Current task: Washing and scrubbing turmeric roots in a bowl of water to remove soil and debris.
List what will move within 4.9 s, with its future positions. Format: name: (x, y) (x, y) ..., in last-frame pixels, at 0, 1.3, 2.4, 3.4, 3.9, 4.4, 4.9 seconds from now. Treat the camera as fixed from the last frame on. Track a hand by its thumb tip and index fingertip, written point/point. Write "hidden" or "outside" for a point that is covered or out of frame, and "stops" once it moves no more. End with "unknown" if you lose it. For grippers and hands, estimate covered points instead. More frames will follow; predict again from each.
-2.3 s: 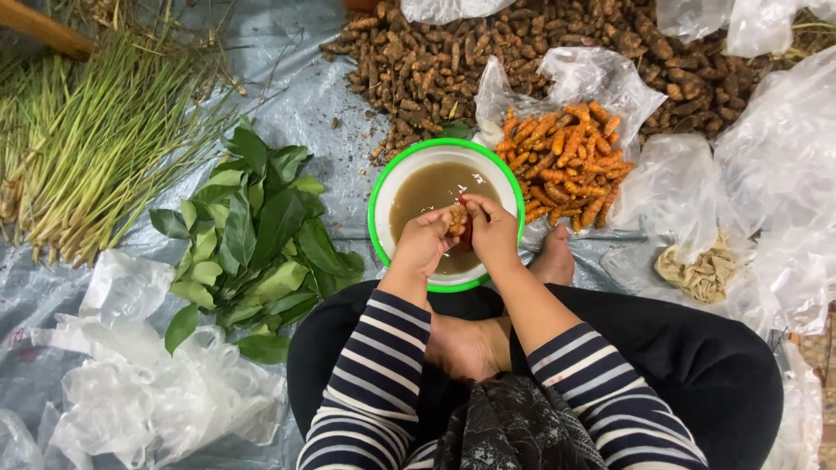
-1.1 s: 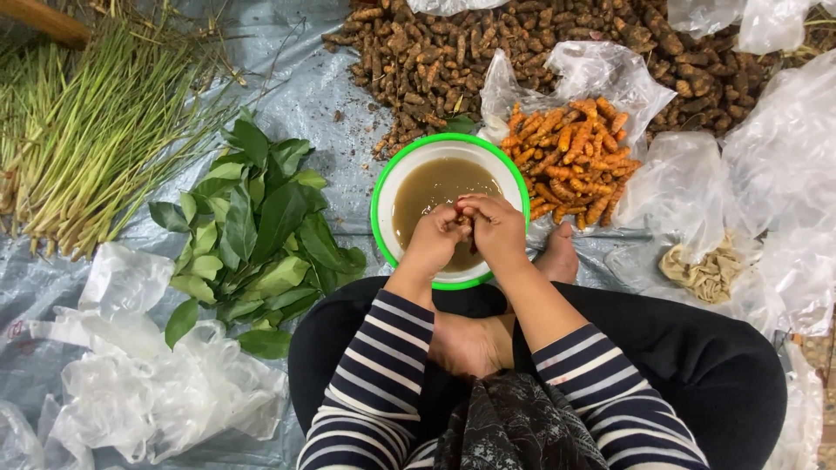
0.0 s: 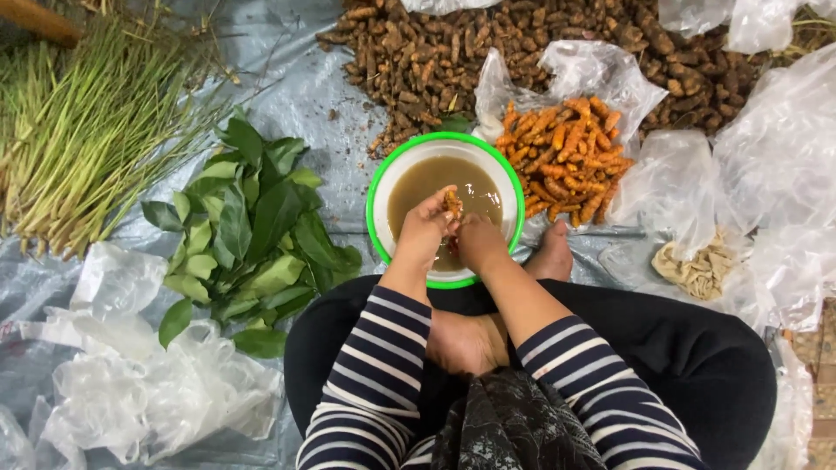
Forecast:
red scrubbing cloth: (452, 243) (461, 217) (462, 213) (469, 212) (459, 215) (458, 212) (471, 210)
knobby orange turmeric root: (452, 204) (448, 197) (446, 197) (454, 199) (443, 192) (436, 192) (452, 204)
left hand: (452, 214)/(453, 188) (448, 212)/(445, 189) (463, 215)/(451, 183) (438, 199)/(444, 187) (438, 197)/(435, 182) (432, 195)/(427, 177) (451, 205)/(454, 185)
right hand: (464, 242)/(462, 239) (470, 200)/(459, 190) (471, 203)/(459, 204) (479, 193)/(469, 186) (464, 202)/(459, 198) (469, 204)/(456, 194) (481, 196)/(473, 181)

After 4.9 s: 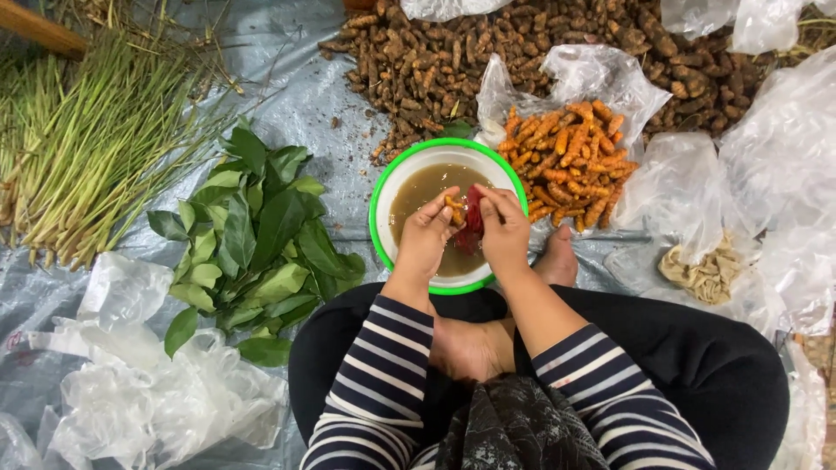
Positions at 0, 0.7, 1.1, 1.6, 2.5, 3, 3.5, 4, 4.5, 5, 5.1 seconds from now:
left hand: (452, 209)/(455, 189) (445, 209)/(445, 185) (444, 210)/(442, 197) (447, 213)/(448, 203) (442, 212)/(449, 187) (437, 203)/(436, 184) (444, 217)/(448, 195) (431, 209)/(431, 189) (438, 212)/(440, 191) (453, 213)/(453, 190) (454, 213)/(453, 190)
right hand: (482, 200)/(475, 185) (461, 234)/(465, 236) (471, 208)/(462, 214) (476, 206)/(463, 209) (465, 240)/(460, 223) (473, 206)/(469, 198) (457, 213)/(451, 209) (459, 212)/(456, 207) (476, 202)/(474, 194) (459, 217)/(464, 207) (462, 218)/(464, 207)

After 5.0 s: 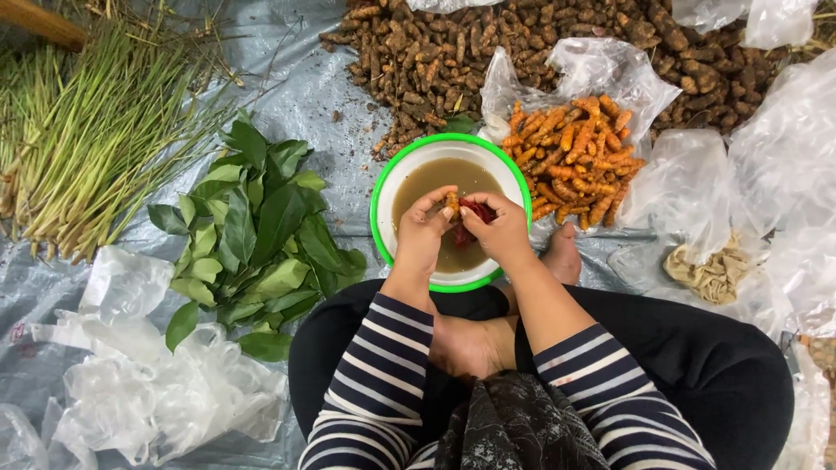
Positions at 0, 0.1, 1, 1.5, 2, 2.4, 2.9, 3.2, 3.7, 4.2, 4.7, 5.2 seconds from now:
red scrubbing cloth: (472, 218) (472, 217) (470, 218) (465, 234) (463, 231) (461, 233) (460, 227) (469, 223) (487, 214) (474, 221) (473, 205) (462, 211)
knobby orange turmeric root: (452, 204) (452, 204) (449, 209) (448, 204) (447, 199) (447, 195) (442, 200) (529, 149) hidden hidden hidden hidden
left hand: (453, 210)/(454, 187) (454, 210)/(453, 187) (441, 206)/(447, 189) (432, 231)/(435, 218) (433, 216)/(432, 202) (435, 189)/(451, 180) (443, 208)/(443, 192) (531, 161)/(518, 151) (430, 235)/(440, 221) (434, 253)/(433, 245) (451, 223)/(443, 208) (460, 229)/(453, 219)
right hand: (460, 214)/(465, 204) (462, 215)/(465, 204) (479, 198)/(472, 185) (479, 239)/(470, 231) (478, 239)/(467, 226) (468, 244)/(468, 229) (463, 232)/(466, 224) (463, 237)/(467, 244) (488, 204)/(486, 196) (475, 228)/(469, 214) (494, 200)/(475, 189) (465, 204)/(460, 197)

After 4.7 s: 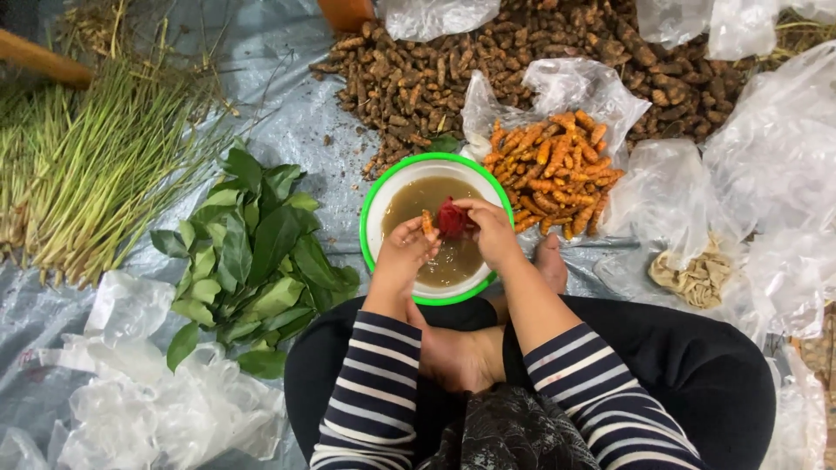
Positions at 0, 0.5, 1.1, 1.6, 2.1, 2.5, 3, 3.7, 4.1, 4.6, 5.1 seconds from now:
red scrubbing cloth: (452, 219) (441, 225) (460, 232) (463, 227) (446, 233) (442, 241) (443, 236) (458, 232) (463, 228) (448, 232) (442, 231)
slender orange turmeric root: (427, 225) (435, 228) (445, 233) (427, 222) hidden hidden hidden (448, 225) (449, 222) (434, 222) (435, 223)
left hand: (431, 237)/(424, 223) (441, 243)/(434, 233) (444, 241)/(442, 228) (420, 222)/(425, 199) (439, 247)/(441, 224) (440, 239)/(440, 228) (443, 234)/(444, 225) (441, 236)/(444, 220) (445, 236)/(445, 215) (434, 223)/(432, 213) (433, 225)/(432, 225)
right hand: (471, 214)/(453, 204) (444, 218)/(439, 212) (463, 213)/(459, 214) (475, 204)/(462, 210) (436, 223)/(438, 214) (445, 220)/(442, 217) (441, 220)/(442, 211) (465, 210)/(454, 226) (462, 225)/(457, 210) (462, 209)/(451, 202) (440, 223)/(441, 228)

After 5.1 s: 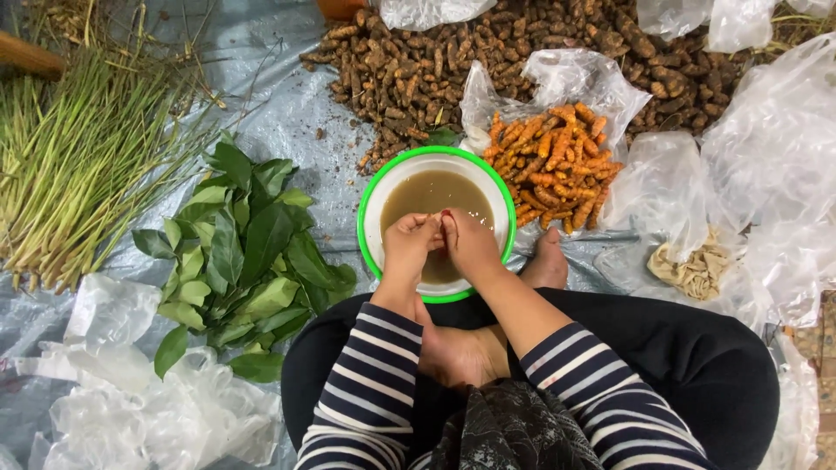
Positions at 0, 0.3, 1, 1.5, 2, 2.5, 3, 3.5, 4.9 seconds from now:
red scrubbing cloth: (445, 225) (449, 245) (462, 221) (460, 228) (464, 223) (460, 233) (446, 233) (447, 244) (449, 243)
slender orange turmeric root: (438, 217) (440, 217) (445, 217) (443, 211) (437, 214) (441, 218) (419, 221) hidden hidden
left hand: (437, 218)/(435, 218) (443, 220)/(440, 217) (445, 230)/(438, 201) (440, 224)/(441, 208) (433, 216)/(436, 208) (440, 223)/(442, 212) (426, 229)/(418, 219) (416, 240)/(423, 238) (454, 215)/(456, 211)
right hand: (444, 217)/(444, 222) (458, 211)/(451, 212) (474, 202)/(451, 198) (469, 197)/(450, 200) (485, 194)/(458, 192) (466, 204)/(455, 232) (446, 243)/(446, 227) (464, 250)/(457, 247) (447, 252)/(456, 246)

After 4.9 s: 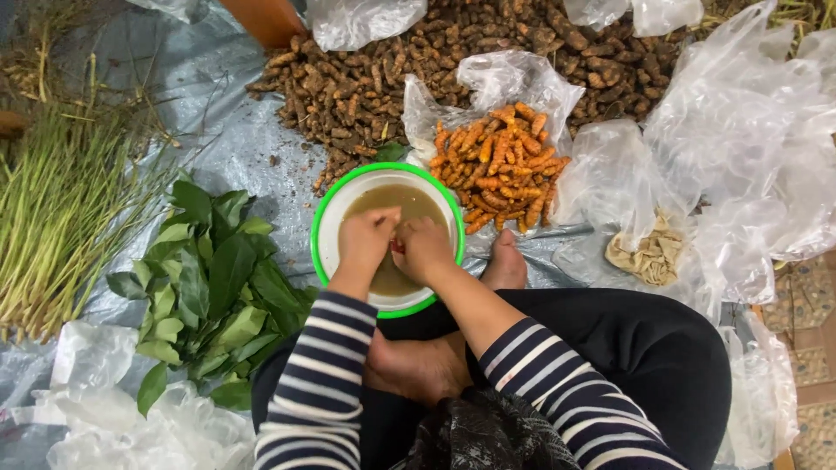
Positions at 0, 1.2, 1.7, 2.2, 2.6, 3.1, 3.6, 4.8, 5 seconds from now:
red scrubbing cloth: (397, 245) (397, 225) (399, 218) (400, 227) (383, 229) (396, 232) (412, 229) (404, 224) (385, 230)
curved orange turmeric root: hidden hidden hidden (366, 234) (367, 237) (383, 224) (382, 219) (377, 221) (383, 226)
left hand: (395, 218)/(398, 214) (368, 246)/(368, 251) (371, 248)/(373, 245) (352, 231)/(359, 213) (370, 246)/(359, 223) (385, 236)/(379, 213) (384, 229)/(373, 206) (374, 227)/(371, 204) (380, 231)/(378, 208)
right hand: (396, 255)/(405, 248) (406, 227)/(409, 225) (396, 215)/(405, 216) (399, 220)/(401, 222) (390, 230)/(382, 219) (385, 231)/(390, 227) (420, 204)/(414, 208) (402, 212)/(401, 209) (387, 223)/(381, 226)

